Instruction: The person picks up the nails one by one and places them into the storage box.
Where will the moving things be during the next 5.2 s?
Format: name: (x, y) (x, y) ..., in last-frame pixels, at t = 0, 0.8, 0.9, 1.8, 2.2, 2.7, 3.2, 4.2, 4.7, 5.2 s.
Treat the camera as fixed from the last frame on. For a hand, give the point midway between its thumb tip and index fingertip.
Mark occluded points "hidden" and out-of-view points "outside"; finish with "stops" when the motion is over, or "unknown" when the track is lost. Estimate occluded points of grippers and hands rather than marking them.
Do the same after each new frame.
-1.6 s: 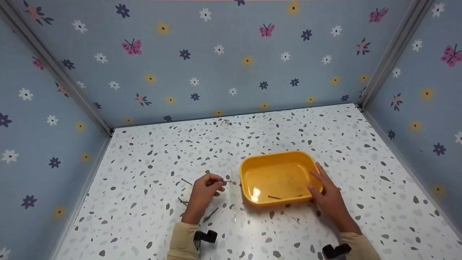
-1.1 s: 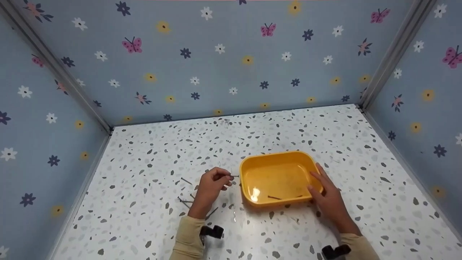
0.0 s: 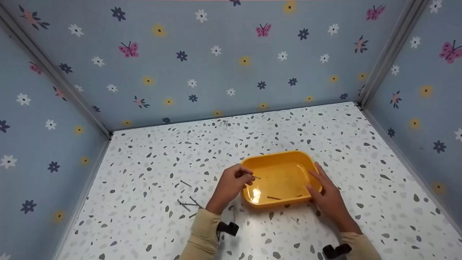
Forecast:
dark metal nail: (256, 177) (264, 171) (266, 171) (281, 172) (289, 180) (291, 184) stops
left hand: (247, 171) (256, 165) (258, 165) (274, 167) (281, 175) (284, 178) (286, 177) (282, 174) (279, 178) (276, 177)

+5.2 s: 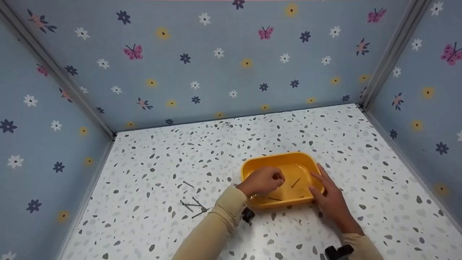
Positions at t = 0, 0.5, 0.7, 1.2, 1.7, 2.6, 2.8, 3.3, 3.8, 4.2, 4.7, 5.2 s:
left hand: (278, 179) (275, 174) (273, 174) (268, 170) (255, 168) (226, 174) (218, 176) (201, 181) (194, 183) (191, 188) stops

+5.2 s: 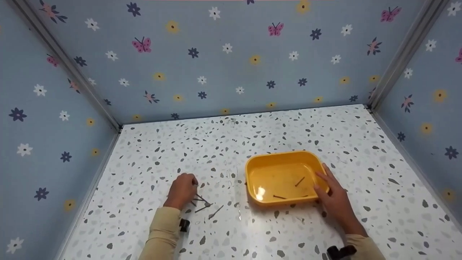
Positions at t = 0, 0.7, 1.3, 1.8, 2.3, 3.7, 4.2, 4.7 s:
dark metal nail: hidden hidden hidden hidden hidden (225, 171) (232, 171) (243, 170)
left hand: (192, 181) (192, 182) (190, 180) (194, 176) (196, 171) (215, 165) (222, 164) (233, 163)

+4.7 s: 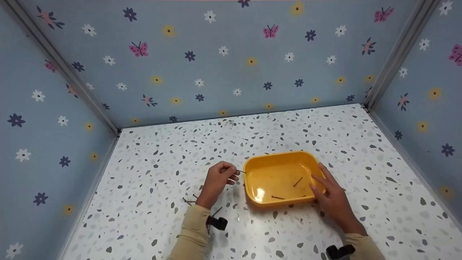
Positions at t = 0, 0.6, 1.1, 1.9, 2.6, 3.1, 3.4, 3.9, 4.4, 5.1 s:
dark metal nail: (240, 171) (255, 171) (264, 176) stops
left hand: (231, 165) (245, 163) (256, 167) (260, 168) (260, 170) (260, 170) (260, 169) (259, 167) (253, 164) (238, 176)

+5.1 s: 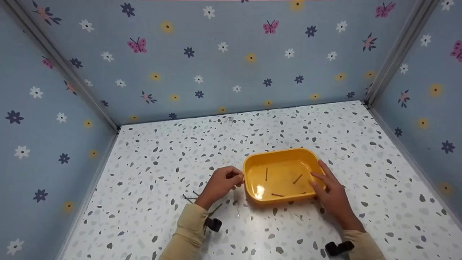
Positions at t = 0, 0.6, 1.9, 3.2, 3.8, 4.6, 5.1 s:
dark metal nail: (216, 209) (216, 209) hidden hidden (218, 207) (222, 199) (221, 206)
left hand: (238, 173) (214, 191) (210, 204) (214, 194) (217, 191) (216, 190) (217, 196)

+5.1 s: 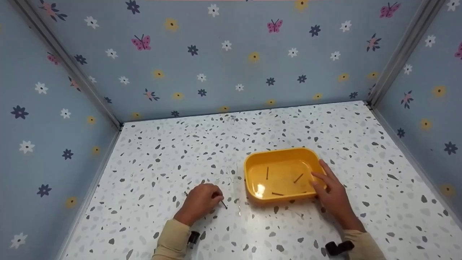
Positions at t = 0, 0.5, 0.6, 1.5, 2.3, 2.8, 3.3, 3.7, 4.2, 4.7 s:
dark metal nail: (223, 204) (224, 199) (226, 200) (227, 197) (226, 188) hidden hidden hidden hidden hidden
left hand: (218, 194) (218, 192) (218, 193) (220, 194) (220, 191) (220, 186) (222, 183) (224, 183) (233, 179) (245, 178)

